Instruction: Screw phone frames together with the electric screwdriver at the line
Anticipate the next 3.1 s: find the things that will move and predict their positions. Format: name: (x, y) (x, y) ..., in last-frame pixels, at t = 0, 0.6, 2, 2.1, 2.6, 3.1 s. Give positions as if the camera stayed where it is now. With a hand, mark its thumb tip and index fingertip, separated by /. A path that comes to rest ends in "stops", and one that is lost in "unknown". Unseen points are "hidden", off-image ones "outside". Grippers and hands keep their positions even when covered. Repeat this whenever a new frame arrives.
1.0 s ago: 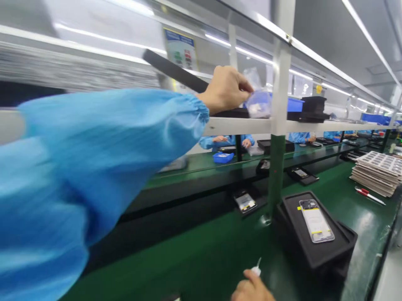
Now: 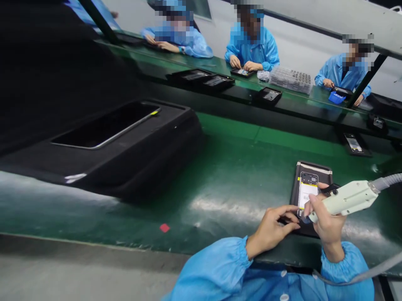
white electric screwdriver: (347, 199) (334, 198) (332, 206) (333, 205) (336, 217) (369, 223)
left hand: (299, 227)/(301, 210) (299, 224)/(299, 206) (285, 207)/(293, 198) (290, 200)/(298, 194) (301, 167)/(309, 161) (303, 214)/(308, 186)
right hand: (310, 197)/(311, 208) (301, 197)/(307, 185) (300, 202)/(303, 204) (301, 201)/(303, 202) (300, 208)/(306, 205) (344, 207)/(355, 195)

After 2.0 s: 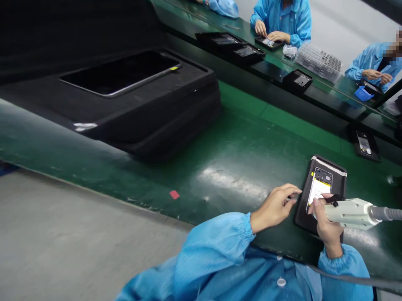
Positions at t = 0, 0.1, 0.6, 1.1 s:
white electric screwdriver: (349, 213) (350, 212) (354, 227) (396, 246)
left hand: (295, 200)/(305, 193) (301, 195)/(309, 190) (328, 166)/(337, 162) (310, 211)/(320, 184)
right hand: (314, 200)/(315, 202) (315, 199)/(316, 200) (315, 207)/(321, 205) (367, 220)/(381, 210)

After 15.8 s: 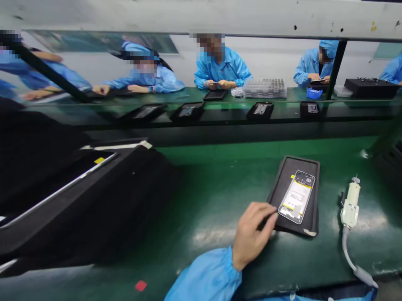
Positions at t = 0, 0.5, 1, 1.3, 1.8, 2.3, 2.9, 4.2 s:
white electric screwdriver: (351, 205) (351, 205) (351, 205) (351, 205) (373, 217) (324, 192) (319, 192) (365, 212)
left hand: (275, 217)/(278, 213) (264, 197)/(266, 198) (261, 197)/(264, 197) (260, 196)/(265, 197) (265, 195)/(270, 197) (271, 201)/(272, 197) (271, 202)/(272, 197) (286, 200)/(289, 190)

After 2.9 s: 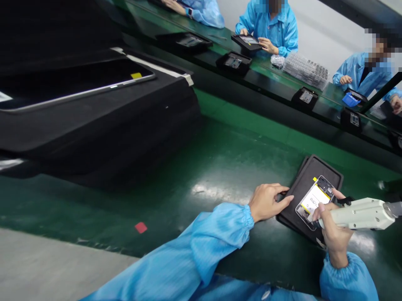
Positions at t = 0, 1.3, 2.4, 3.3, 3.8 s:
white electric screwdriver: (359, 216) (373, 245) (370, 233) stops
black tray with taped corner: (313, 199) (312, 200) (312, 200) (281, 174) (235, 178)
open phone frame with white battery: (316, 201) (316, 203) (320, 187) (279, 172) (233, 173)
left hand: (291, 197)/(290, 192) (310, 203)/(313, 193) (330, 196)/(328, 181) (274, 165)/(275, 168) (228, 168)/(230, 168)
right hand: (321, 205)/(319, 218) (366, 220)/(373, 214) (331, 224)/(326, 217) (346, 214)/(331, 212) (330, 210)/(330, 207)

